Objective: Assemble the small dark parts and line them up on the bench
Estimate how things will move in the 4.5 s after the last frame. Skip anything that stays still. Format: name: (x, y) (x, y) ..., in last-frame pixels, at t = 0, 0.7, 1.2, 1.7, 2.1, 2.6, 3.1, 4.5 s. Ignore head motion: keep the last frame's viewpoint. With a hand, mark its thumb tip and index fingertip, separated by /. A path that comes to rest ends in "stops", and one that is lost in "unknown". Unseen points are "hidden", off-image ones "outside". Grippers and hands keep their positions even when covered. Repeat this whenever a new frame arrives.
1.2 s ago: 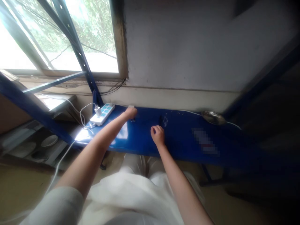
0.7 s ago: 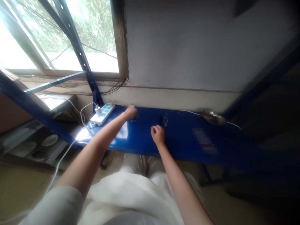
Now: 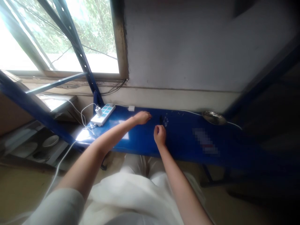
small dark part: hidden (159, 122) (152, 124) (147, 127) (147, 124) (149, 120) (150, 119) (138, 118)
small clear cap: hidden hidden (166, 126) (165, 125) (164, 125) (154, 120) (153, 121) hidden
left hand: (150, 119)/(152, 118) (158, 125)/(161, 123) (152, 125)/(152, 124) (147, 127)/(146, 127) (146, 124)/(145, 123) (147, 121)/(146, 120) (148, 121)/(150, 116) (139, 116)/(140, 117)
right hand: (157, 127)/(155, 128) (166, 126)/(164, 125) (167, 128)/(167, 126) (165, 126)/(166, 126) (164, 126)/(163, 126) (155, 121)/(155, 123) (154, 122)/(154, 123) (158, 127)/(157, 125)

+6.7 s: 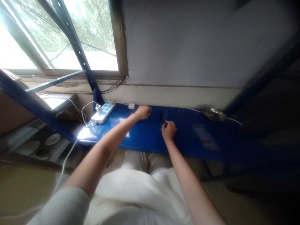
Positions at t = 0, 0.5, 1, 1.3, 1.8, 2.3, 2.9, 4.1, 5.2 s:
small dark part: hidden hidden (159, 120) (151, 120) (150, 121) (151, 121) (153, 121) (147, 114) (141, 116)
small clear cap: hidden hidden hidden (164, 120) (159, 118) (154, 120) (155, 123) hidden hidden
left hand: (150, 113)/(152, 111) (160, 122)/(163, 115) (157, 120)/(159, 120) (150, 122)/(150, 120) (149, 123)/(149, 121) (148, 122)/(148, 121) (150, 124)/(153, 118) (147, 113)/(148, 114) (141, 114)/(142, 115)
right hand: (165, 124)/(165, 122) (164, 126)/(164, 122) (161, 125)/(163, 121) (161, 124)/(164, 120) (161, 124)/(158, 121) (159, 126)/(154, 123) (159, 126)/(154, 123) (161, 126)/(156, 125) (161, 125)/(157, 125)

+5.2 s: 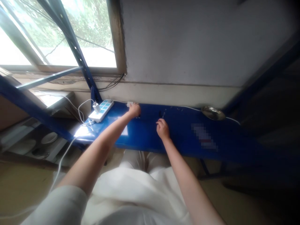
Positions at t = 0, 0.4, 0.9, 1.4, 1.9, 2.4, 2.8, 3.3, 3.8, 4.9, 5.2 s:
small dark part: hidden hidden hidden hidden hidden hidden hidden (161, 114) (163, 115) (151, 118) (146, 117)
small clear cap: hidden hidden hidden hidden hidden hidden (164, 116) (172, 115) (172, 115) (169, 114) (160, 111)
left hand: (139, 113)/(140, 113) (140, 113)/(140, 113) (141, 114)/(140, 113) (154, 112)/(156, 110) (158, 119)/(159, 118) (157, 120)/(158, 121) (156, 118)/(158, 118) (163, 119)/(164, 113) (164, 116)/(164, 117) (151, 118)/(149, 118) (144, 118)/(144, 118)
right hand: (159, 124)/(155, 124) (159, 124)/(155, 123) (159, 124)/(155, 124) (162, 124)/(157, 122) (161, 123)/(160, 119) (158, 121)/(159, 117) (160, 121)/(160, 118) (169, 122)/(167, 119) (169, 122)/(167, 119) (165, 119)/(164, 119) (161, 117)/(160, 117)

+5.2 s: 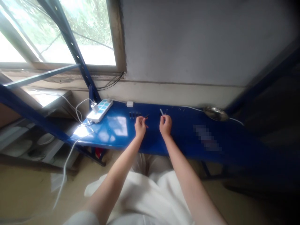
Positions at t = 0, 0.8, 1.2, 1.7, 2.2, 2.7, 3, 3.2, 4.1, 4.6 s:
small dark part: (147, 117) (148, 118) (148, 117) (152, 118) (153, 120) (150, 117) (144, 116) stops
small clear cap: (162, 112) (154, 118) (153, 118) (156, 119) hidden hidden hidden hidden hidden hidden
left hand: (145, 119)/(144, 119) (145, 119)/(145, 119) (144, 119)/(144, 117) (150, 122)/(152, 117) (150, 122)/(153, 116) (139, 119)/(140, 119) (140, 119)/(140, 119) (140, 119)/(141, 119) (145, 120)/(145, 122) (149, 122)/(150, 118)
right hand: (162, 118)/(161, 118) (158, 122)/(156, 120) (158, 122)/(155, 121) (158, 122)/(156, 120) (154, 122)/(153, 120) (148, 119)/(148, 119) (144, 119)/(144, 119) (143, 119)/(143, 119) (159, 115)/(164, 113) (154, 116)/(156, 117)

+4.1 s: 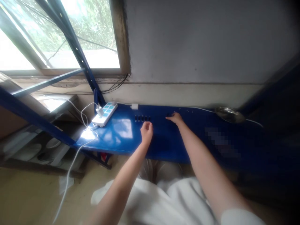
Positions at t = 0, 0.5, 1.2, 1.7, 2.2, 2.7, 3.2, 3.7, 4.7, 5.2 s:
small dark part: (168, 116) (162, 118) (157, 124) (156, 122) (159, 122) (160, 124) (160, 124) (155, 120) stops
left hand: (151, 123)/(152, 125) (156, 126)/(157, 121) (156, 126)/(157, 125) (153, 124)/(153, 122) (157, 126)/(158, 120) (159, 127)/(159, 124) (159, 126)/(159, 123) (148, 121)/(150, 124) (147, 123)/(149, 126) (147, 123)/(150, 126)
right hand: (165, 118)/(171, 115) (161, 119)/(162, 119) (159, 125)/(157, 123) (161, 124)/(159, 122) (161, 124)/(160, 120) (160, 125)/(161, 121) (159, 125)/(160, 123) (154, 122)/(155, 122) (168, 124)/(168, 125) (167, 125)/(167, 126)

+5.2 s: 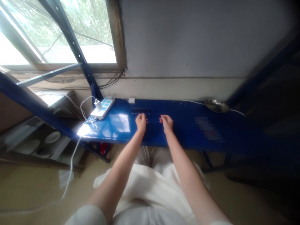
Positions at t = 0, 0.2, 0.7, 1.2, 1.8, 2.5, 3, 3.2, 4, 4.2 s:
left hand: (144, 114)/(146, 117) (144, 114)/(146, 117) (144, 115)/(146, 117) (144, 114)/(146, 117) (148, 114)/(146, 111) (147, 114)/(147, 112) (149, 114)/(150, 112) (148, 115)/(149, 113) (147, 114)/(148, 118) (146, 113)/(147, 120)
right hand: (161, 115)/(161, 116) (161, 116)/(161, 116) (155, 117)/(155, 115) (149, 114)/(148, 111) (151, 112)/(150, 109) (156, 113)/(154, 109) (156, 110)/(154, 114) stops

